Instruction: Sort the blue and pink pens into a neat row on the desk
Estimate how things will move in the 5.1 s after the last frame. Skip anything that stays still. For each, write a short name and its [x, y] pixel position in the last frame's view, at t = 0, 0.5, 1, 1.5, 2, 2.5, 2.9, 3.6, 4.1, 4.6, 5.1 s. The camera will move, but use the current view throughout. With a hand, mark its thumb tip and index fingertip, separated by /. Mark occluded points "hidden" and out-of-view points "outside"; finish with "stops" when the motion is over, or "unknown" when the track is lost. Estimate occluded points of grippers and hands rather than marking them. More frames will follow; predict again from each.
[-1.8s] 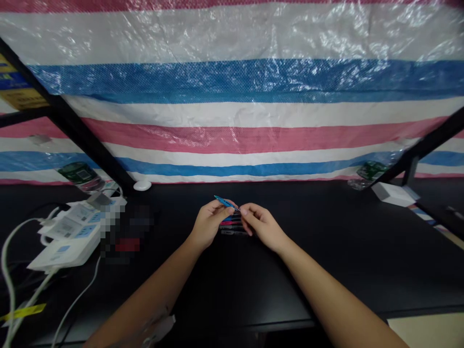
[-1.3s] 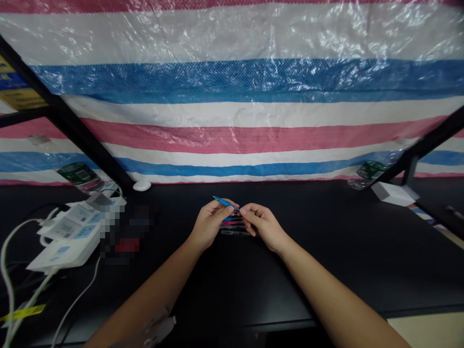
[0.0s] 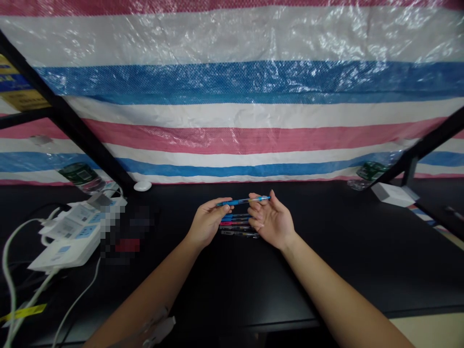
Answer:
blue pen: [243, 201] [237, 203] [237, 214] [239, 215] [236, 213] hidden hidden [234, 189] stops
blue pen: [236, 216] [236, 216] [236, 216] [239, 220] [236, 216] hidden hidden [234, 192] stops
blue pen: [236, 219] [236, 219] [236, 219] [238, 224] [236, 220] hidden hidden [235, 195] stops
pink pen: [236, 223] [236, 223] [236, 223] [237, 229] [236, 225] [233, 201] [233, 200] [234, 198] [237, 194] stops
black and clear pen: [239, 233] [239, 233] [239, 233] [237, 238] hidden hidden hidden [232, 205] [233, 203] [231, 195] [234, 193]
black and clear pen: [237, 228] [237, 228] [237, 228] [237, 233] [237, 228] hidden hidden [235, 200] [236, 199] hidden hidden
left hand: [229, 207]/[229, 199] [227, 204]/[227, 198] [229, 217]/[230, 212] [236, 239]/[236, 210] [236, 231]/[237, 211] [234, 208]/[234, 194] [234, 202]/[233, 186] [233, 206]/[227, 185] [228, 206]/[229, 198] [228, 194]/[228, 193] [224, 189]/[227, 183]
right hand: [269, 190]/[252, 195] [252, 201]/[251, 203] [248, 210]/[246, 212] [244, 225]/[245, 209] [237, 231]/[241, 209] [234, 208]/[238, 192] [235, 199]/[238, 185] [239, 203]/[242, 189] [242, 205]/[243, 204] [254, 192]/[254, 206] [252, 194]/[253, 203]

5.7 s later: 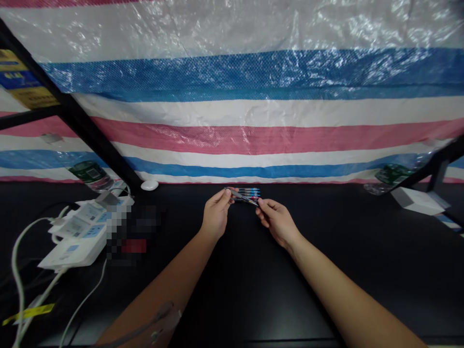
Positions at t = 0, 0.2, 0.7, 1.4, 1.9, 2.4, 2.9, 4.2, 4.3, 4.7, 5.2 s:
left hand: [231, 190]/[234, 190] [229, 188]/[232, 189] [228, 188]/[229, 189] [230, 189]/[230, 190] [242, 198]/[241, 195] [237, 192]/[234, 194] [224, 185]/[226, 193] [249, 201]/[245, 197] [248, 200]/[243, 197] [234, 191]/[229, 191] [248, 200]/[244, 197]
right hand: [258, 200]/[257, 209] [259, 200]/[255, 200] [257, 202]/[254, 204] [256, 204]/[251, 206] [253, 206]/[250, 208] [253, 207]/[247, 204] [254, 207]/[249, 205] [254, 208]/[254, 204] [253, 208]/[254, 206] [259, 204]/[261, 203] [256, 208]/[256, 207]

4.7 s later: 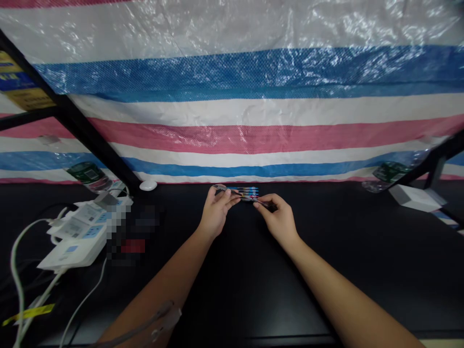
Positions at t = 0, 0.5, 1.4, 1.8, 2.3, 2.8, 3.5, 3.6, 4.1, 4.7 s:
black and clear pen: [240, 195] [245, 199] [246, 200] [246, 200] [246, 200] [245, 198] [254, 196] [252, 196] [247, 203] [240, 226]
left hand: [231, 190]/[227, 190] [245, 199]/[242, 196] [248, 203]/[247, 199] [246, 201]/[245, 199] [245, 200]/[244, 198] [240, 195]/[241, 190] [243, 200]/[241, 194] [243, 200]/[241, 193] [235, 196]/[235, 190] [227, 201]/[231, 196]
right hand: [257, 203]/[259, 201] [253, 207]/[254, 206] [251, 205]/[252, 210] [250, 207]/[252, 209] [252, 205]/[251, 212] [261, 196]/[252, 198] [281, 188]/[261, 193] [277, 189]/[262, 193] [258, 208]/[252, 203] [250, 229]/[246, 227]

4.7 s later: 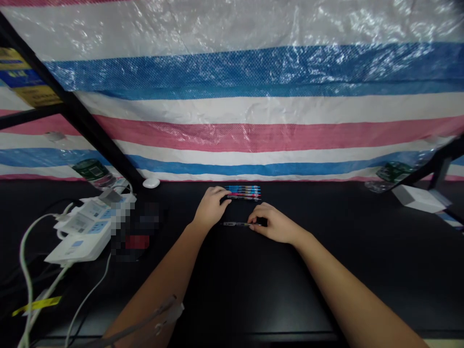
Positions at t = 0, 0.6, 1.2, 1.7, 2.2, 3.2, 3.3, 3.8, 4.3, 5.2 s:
left hand: [229, 199]/[233, 194] [234, 196]/[236, 195] [233, 187]/[233, 185] [231, 185]/[232, 188] [235, 188]/[234, 189] [241, 192]/[241, 192] [237, 189]/[236, 192] [228, 182]/[229, 191] [246, 194]/[243, 193] [236, 187]/[234, 190]
right hand: [252, 227]/[249, 225] [265, 194]/[263, 193] [264, 194]/[260, 204] [259, 198]/[254, 202] [257, 202]/[258, 198] [254, 205]/[249, 205] [254, 204]/[249, 205] [255, 205]/[250, 206] [258, 203]/[251, 200] [261, 201]/[260, 199]

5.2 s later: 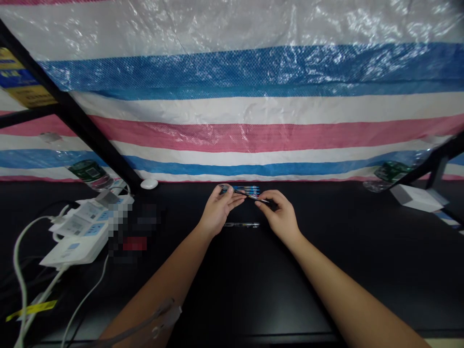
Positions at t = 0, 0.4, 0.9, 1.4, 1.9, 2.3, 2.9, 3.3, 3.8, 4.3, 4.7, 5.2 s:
black and clear pen: [245, 195] [247, 199] [248, 199] [247, 197] [246, 196] [246, 196] [245, 197] [245, 197] [251, 193] [251, 194] [245, 212] [241, 219]
left hand: [234, 188]/[233, 190] [245, 198]/[243, 195] [246, 198]/[247, 196] [244, 197]/[244, 193] [242, 196]/[242, 191] [241, 195]/[241, 191] [243, 196]/[242, 192] [242, 195]/[242, 191] [241, 195]/[239, 193] [242, 196]/[239, 191] [229, 188]/[229, 187] [227, 198]/[231, 194]
right hand: [259, 201]/[259, 199] [254, 205]/[256, 203] [252, 206]/[253, 208] [255, 201]/[254, 208] [258, 198]/[254, 209] [256, 200]/[251, 206] [257, 200]/[252, 211] [263, 195]/[251, 201] [276, 188]/[259, 190] [274, 188]/[259, 192] [252, 209]/[251, 211] [249, 218]/[246, 218]

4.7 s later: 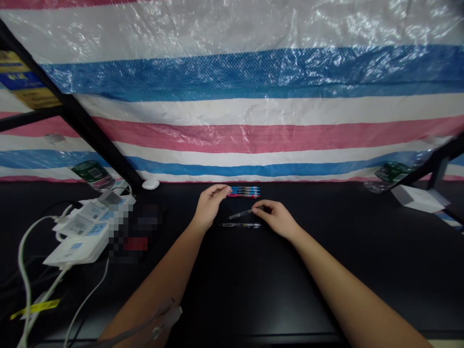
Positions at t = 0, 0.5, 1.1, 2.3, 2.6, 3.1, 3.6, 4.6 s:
left hand: [230, 189]/[230, 187] [228, 198]/[232, 194] [231, 195]/[231, 193] [234, 190]/[233, 187] [230, 188]/[230, 189] [237, 191]/[236, 190] [238, 192]/[238, 191] [241, 192]/[237, 194]
right hand: [253, 210]/[251, 211] [249, 219]/[247, 219] [247, 226]/[244, 218] [265, 194]/[261, 202] [262, 198]/[258, 196] [260, 198]/[256, 199] [259, 199]/[255, 197] [255, 204]/[249, 201]

